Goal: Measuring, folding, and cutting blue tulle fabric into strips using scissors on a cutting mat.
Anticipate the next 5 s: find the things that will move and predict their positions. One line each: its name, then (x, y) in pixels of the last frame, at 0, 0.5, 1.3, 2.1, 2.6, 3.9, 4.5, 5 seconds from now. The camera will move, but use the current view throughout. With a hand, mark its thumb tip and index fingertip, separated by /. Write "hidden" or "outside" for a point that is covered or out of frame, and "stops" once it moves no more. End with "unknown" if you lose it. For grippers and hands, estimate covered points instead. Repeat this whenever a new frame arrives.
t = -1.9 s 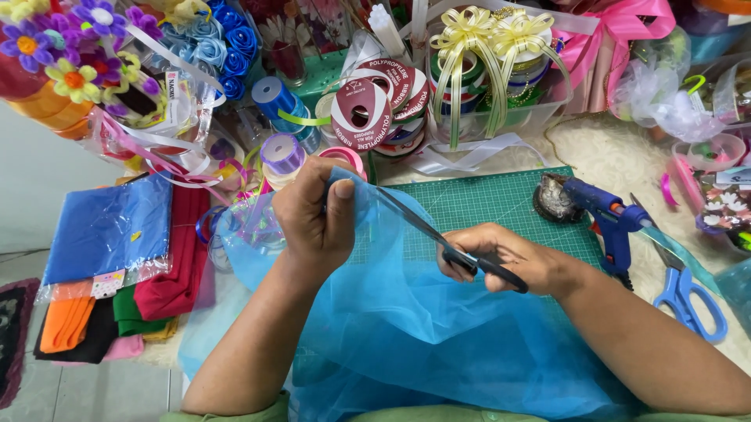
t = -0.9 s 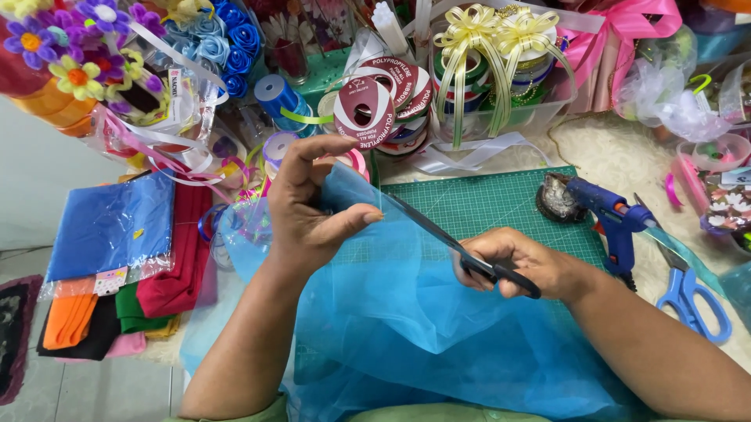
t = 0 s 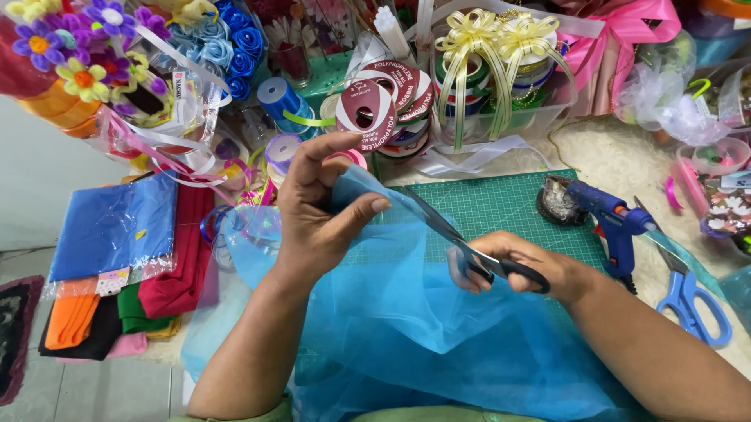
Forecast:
black-handled scissors: (472, 251) (470, 251) (475, 249) (468, 253) (474, 250) hidden (434, 224) (434, 224)
large sheet of blue tulle: (417, 322) (416, 323) (421, 325) (419, 326) (420, 326) (406, 322) (390, 329) (383, 343)
small rectangular piece of blue tulle: hidden hidden hidden hidden hidden hidden (423, 209) (494, 232)
left hand: (381, 199)/(349, 136) (381, 196)/(349, 135) (407, 214)/(375, 148) (411, 221)/(377, 142) (424, 232)/(396, 147) (282, 253)/(281, 248) (212, 310)/(237, 309) (227, 337)/(223, 306)
right hand: (513, 287)/(484, 291) (510, 286)/(481, 293) (515, 282)/(482, 290) (508, 289)/(483, 291) (514, 288)/(487, 293) (410, 239)/(388, 205) (471, 184)/(471, 186) (512, 238)/(503, 177)

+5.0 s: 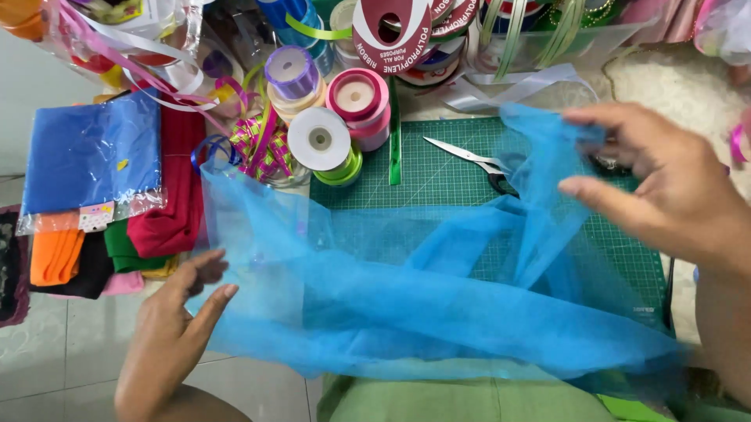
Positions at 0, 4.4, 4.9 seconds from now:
large sheet of blue tulle: (405, 299) hidden (127, 147)
small rectangular piece of blue tulle: (546, 182) (529, 188) (529, 188)
right hand: (568, 189)/(568, 114) (480, 395)/(441, 390) (522, 324)/(498, 306)

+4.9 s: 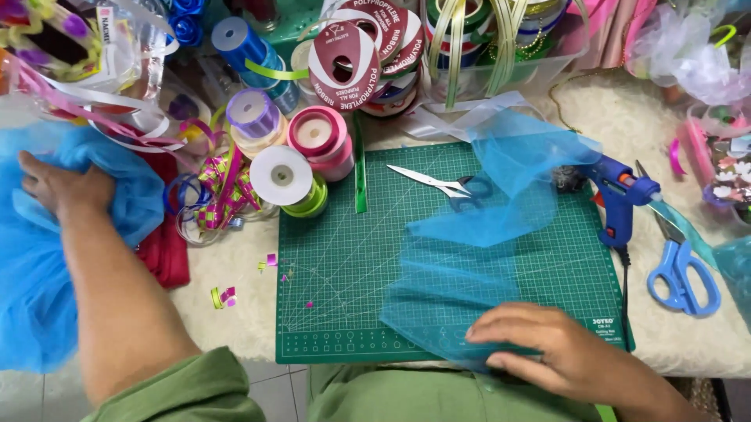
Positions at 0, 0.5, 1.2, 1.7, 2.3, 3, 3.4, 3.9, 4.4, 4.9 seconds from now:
large sheet of blue tulle: (59, 240) (88, 227) stops
small rectangular piece of blue tulle: (481, 229) (481, 229) (501, 235) (497, 170) (548, 114) (648, 257) (480, 276) (413, 280) (381, 275) (423, 271)
right hand: (490, 359)/(467, 341) (541, 252)/(546, 222) (547, 221)/(554, 209) outside/(690, 4) (561, 102)/(600, 100) (733, 178)/(748, 160) (666, 181)/(659, 125) (487, 216)/(483, 213) (463, 236)/(470, 223) (548, 239)/(559, 233)

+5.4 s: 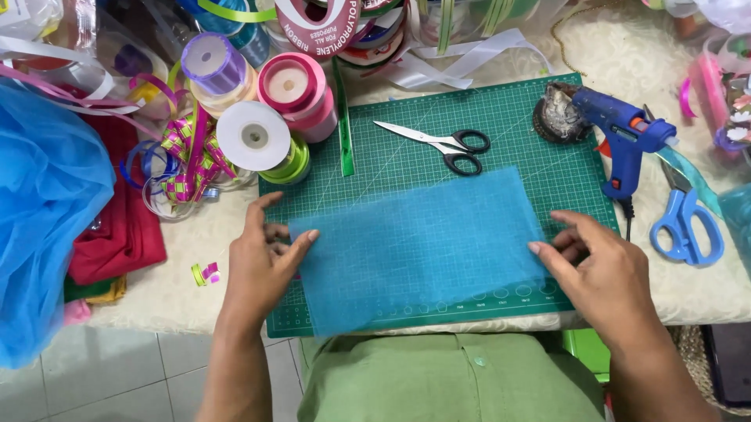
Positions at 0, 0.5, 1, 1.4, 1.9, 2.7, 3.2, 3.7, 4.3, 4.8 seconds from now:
small rectangular piece of blue tulle: (417, 249) (421, 257) (419, 246) (419, 241) (416, 244) (413, 245) (413, 245) (414, 247) (412, 231) (414, 228)
left hand: (313, 235)/(280, 198) (310, 266)/(269, 206) (312, 236)/(271, 183) (364, 256)/(335, 215) (450, 309)/(438, 230) (421, 287)/(415, 229) (336, 325)/(325, 297) (310, 326)/(314, 298) (306, 318)/(302, 280) (307, 262)/(297, 270)
right hand: (536, 248)/(553, 214) (512, 227)/(529, 226) (527, 224)/(538, 196) (539, 233)/(540, 203) (537, 259)/(523, 256) (475, 280)/(482, 220) (494, 302)/(491, 275) (517, 293)/(510, 277) (533, 238)/(530, 235) (524, 233)/(526, 230)

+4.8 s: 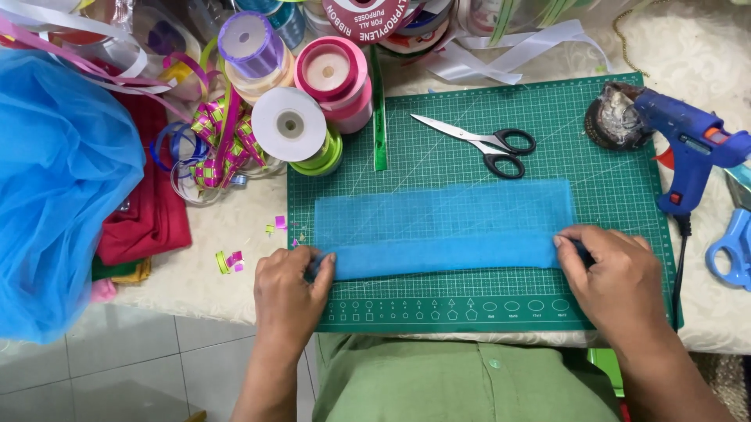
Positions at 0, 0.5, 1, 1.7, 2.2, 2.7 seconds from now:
left hand: (330, 257)/(320, 264) (332, 255)/(325, 224) (333, 257)/(330, 229) (328, 242)/(328, 247) (322, 246)/(335, 244) (320, 240)/(331, 236)
right hand: (561, 243)/(563, 240) (556, 241)/(547, 214) (553, 239)/(549, 216) (556, 238)/(547, 228) (557, 245)/(542, 234) (555, 231)/(544, 225)

